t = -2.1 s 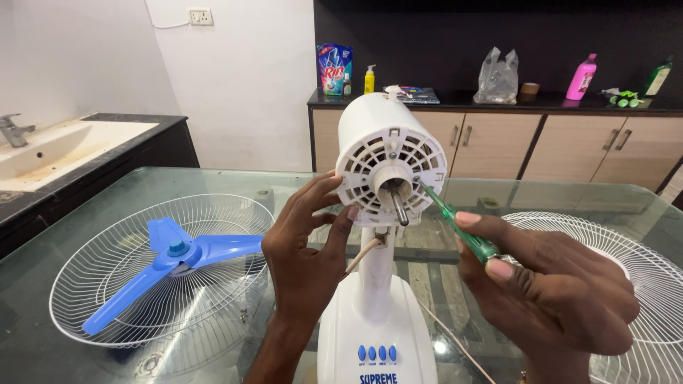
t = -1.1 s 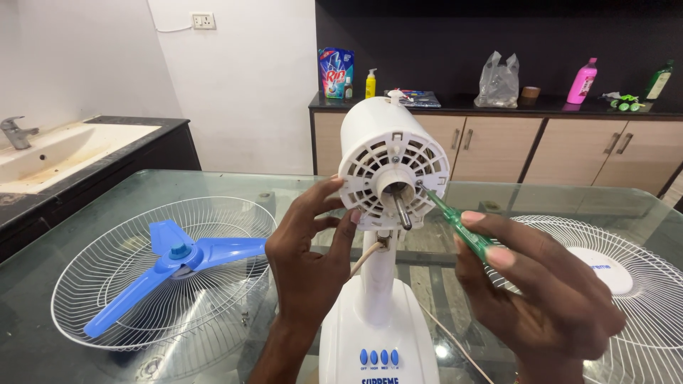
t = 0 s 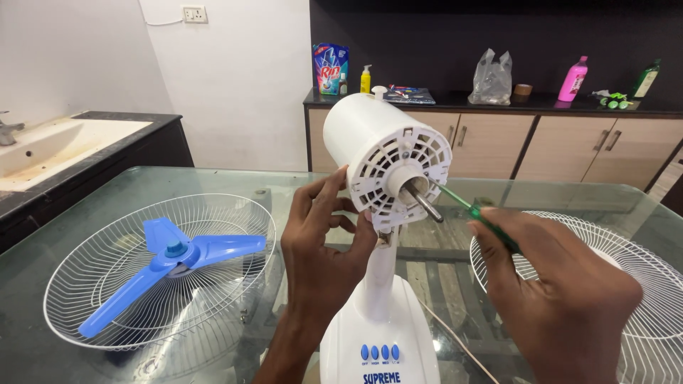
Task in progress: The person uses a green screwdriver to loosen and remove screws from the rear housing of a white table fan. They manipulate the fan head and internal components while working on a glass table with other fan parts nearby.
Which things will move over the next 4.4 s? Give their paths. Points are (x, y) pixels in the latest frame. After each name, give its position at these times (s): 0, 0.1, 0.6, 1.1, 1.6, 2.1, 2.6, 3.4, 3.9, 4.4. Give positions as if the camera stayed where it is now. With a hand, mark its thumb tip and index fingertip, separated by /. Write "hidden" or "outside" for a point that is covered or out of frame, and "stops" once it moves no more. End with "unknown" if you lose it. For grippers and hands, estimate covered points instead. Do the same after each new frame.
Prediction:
green screwdriver: (478, 214) (481, 211) (475, 206) (474, 207) (471, 207) (464, 210) (469, 207) (467, 203) (469, 206) (459, 208)
right hand: (475, 232)/(493, 213) (478, 227)/(494, 206) (476, 221)/(489, 197) (478, 222)/(487, 197) (471, 224)/(483, 196) (461, 227)/(472, 201) (470, 217)/(479, 196) (473, 214)/(478, 195) (470, 214)/(481, 195) (460, 219)/(470, 201)

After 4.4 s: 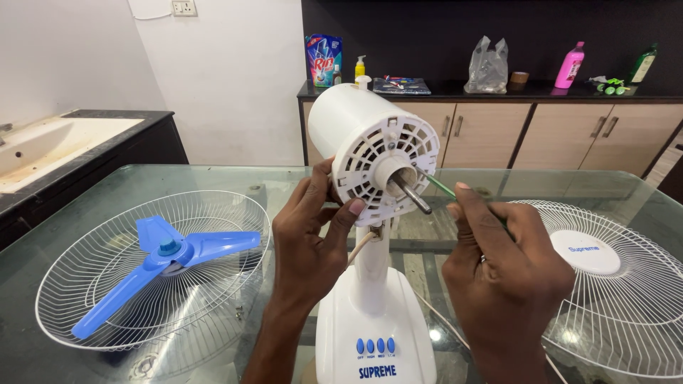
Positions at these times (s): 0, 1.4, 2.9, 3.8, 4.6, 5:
green screwdriver: (452, 194) (444, 193) (391, 297) (373, 304) (395, 291) (399, 288)
left hand: (360, 202)/(337, 153) (360, 204)/(337, 155) (263, 248)/(256, 227) (241, 306)/(243, 302) (247, 296)/(248, 296) (244, 309)/(247, 309)
right hand: (454, 205)/(464, 187) (450, 203)/(457, 202) (370, 312)/(387, 294) (361, 321)/(379, 298) (382, 310)/(399, 282) (386, 309)/(404, 282)

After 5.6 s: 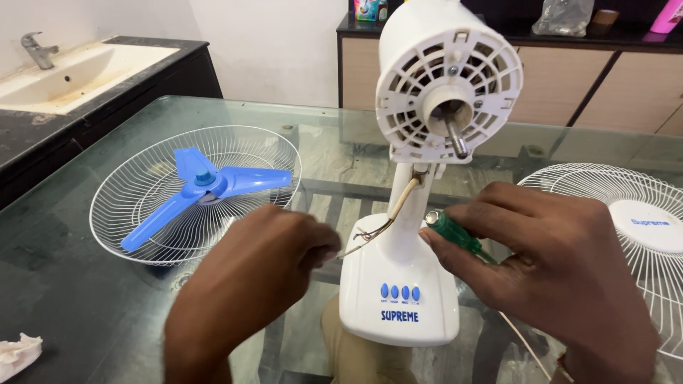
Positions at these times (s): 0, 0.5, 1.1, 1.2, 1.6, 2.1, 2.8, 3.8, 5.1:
green screwdriver: (455, 233) (468, 233) (465, 214) (464, 214) (466, 206) (484, 199) (482, 210) (458, 218) (450, 234)
small metal screw: hidden hidden (440, 199) (441, 197) (442, 191) (441, 166) (432, 146) stops
left hand: (321, 251)/(331, 252) (393, 224)/(409, 210) (434, 205)/(440, 185) (433, 203)/(439, 183) (434, 197)/(444, 177) (432, 181)/(434, 160) (421, 155)/(432, 135) (412, 149)/(427, 139) (418, 153)/(431, 146)
right hand: (437, 242)/(456, 223) (454, 250)/(457, 213) (451, 228)/(457, 195) (449, 223)/(456, 194) (448, 216)/(459, 188) (464, 207)/(483, 175) (460, 216)/(497, 207) (438, 226)/(470, 233) (430, 202)/(462, 225)

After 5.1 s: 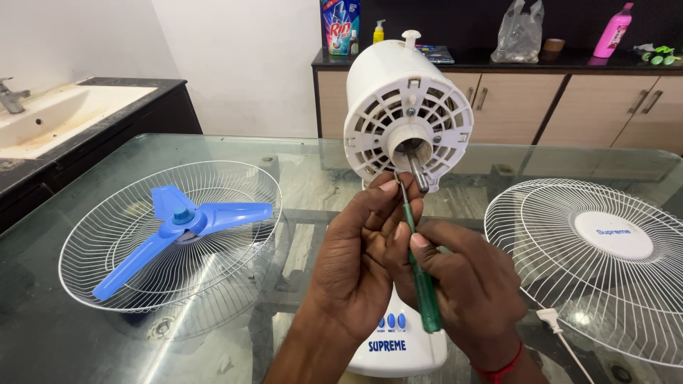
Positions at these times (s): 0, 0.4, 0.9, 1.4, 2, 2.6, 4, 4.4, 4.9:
green screwdriver: (419, 267) (425, 265) (431, 257) (441, 258) (434, 272) (450, 270) (472, 302) (486, 302) (543, 254)
white table fan: (407, 125) (407, 125) (407, 125) (407, 125) (407, 125) (407, 125) (407, 125) (401, 124) (371, 123)
left hand: (385, 189)/(398, 180) (387, 190)/(403, 180) (384, 190)/(396, 179) (382, 193)/(373, 193) (386, 197)/(389, 184) (396, 202)/(385, 183) (343, 170)/(322, 136) (367, 183)/(354, 156) (394, 194)/(373, 177)
right hand: (399, 236)/(430, 258) (407, 229)/(441, 260) (404, 221)/(436, 238) (406, 229)/(435, 199) (406, 232)/(408, 211) (419, 210)/(407, 186) (409, 226)/(404, 214) (432, 218)/(430, 210) (495, 178)/(506, 171)

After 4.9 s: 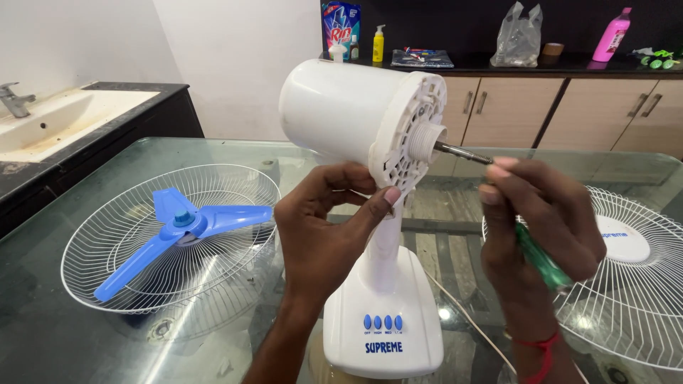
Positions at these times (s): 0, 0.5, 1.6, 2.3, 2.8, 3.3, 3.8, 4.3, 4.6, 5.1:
green screwdriver: (533, 251) (504, 226) (487, 205) (478, 205) (462, 223) (510, 209) (540, 178) (524, 180) (514, 180) (507, 184)
small metal screw: hidden hidden hidden hidden hidden hidden hidden (437, 173) (428, 167) (421, 164)
left hand: (390, 194)/(370, 178) (396, 201)/(273, 116) (395, 204)/(368, 179) (399, 206)/(374, 186) (399, 207)/(373, 184) (399, 206)/(342, 163) (403, 200)/(287, 126) (405, 202)/(281, 116) (405, 200)/(287, 118) (405, 200)/(290, 119)
right hand: (487, 179)/(498, 172) (469, 181)/(471, 167) (423, 176)/(442, 171) (418, 174)/(425, 167) (424, 184)/(428, 165) (533, 173)/(499, 179) (516, 168)/(573, 154) (507, 174)/(582, 168) (497, 175)/(548, 167) (490, 177)/(526, 172)

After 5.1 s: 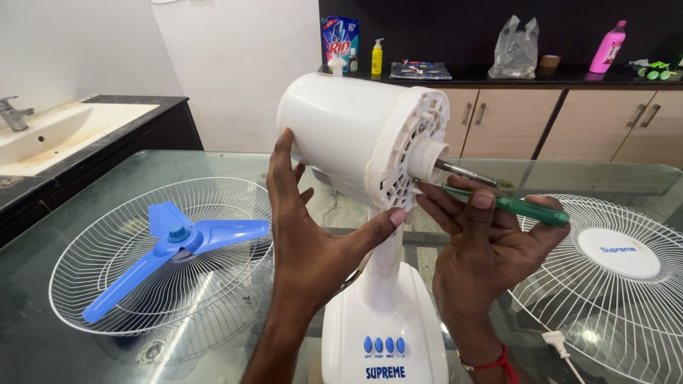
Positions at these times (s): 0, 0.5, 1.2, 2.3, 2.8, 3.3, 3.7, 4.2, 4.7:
green screwdriver: (504, 203) (503, 203) (497, 201) (499, 203) (495, 199) stops
right hand: (487, 196)/(523, 190) (483, 198)/(519, 196) (472, 194)/(536, 193) (475, 197)/(549, 197) (514, 205)/(558, 192) (499, 203)/(515, 192) (502, 204)/(520, 191) (503, 205)/(512, 191) (494, 213)/(524, 189)

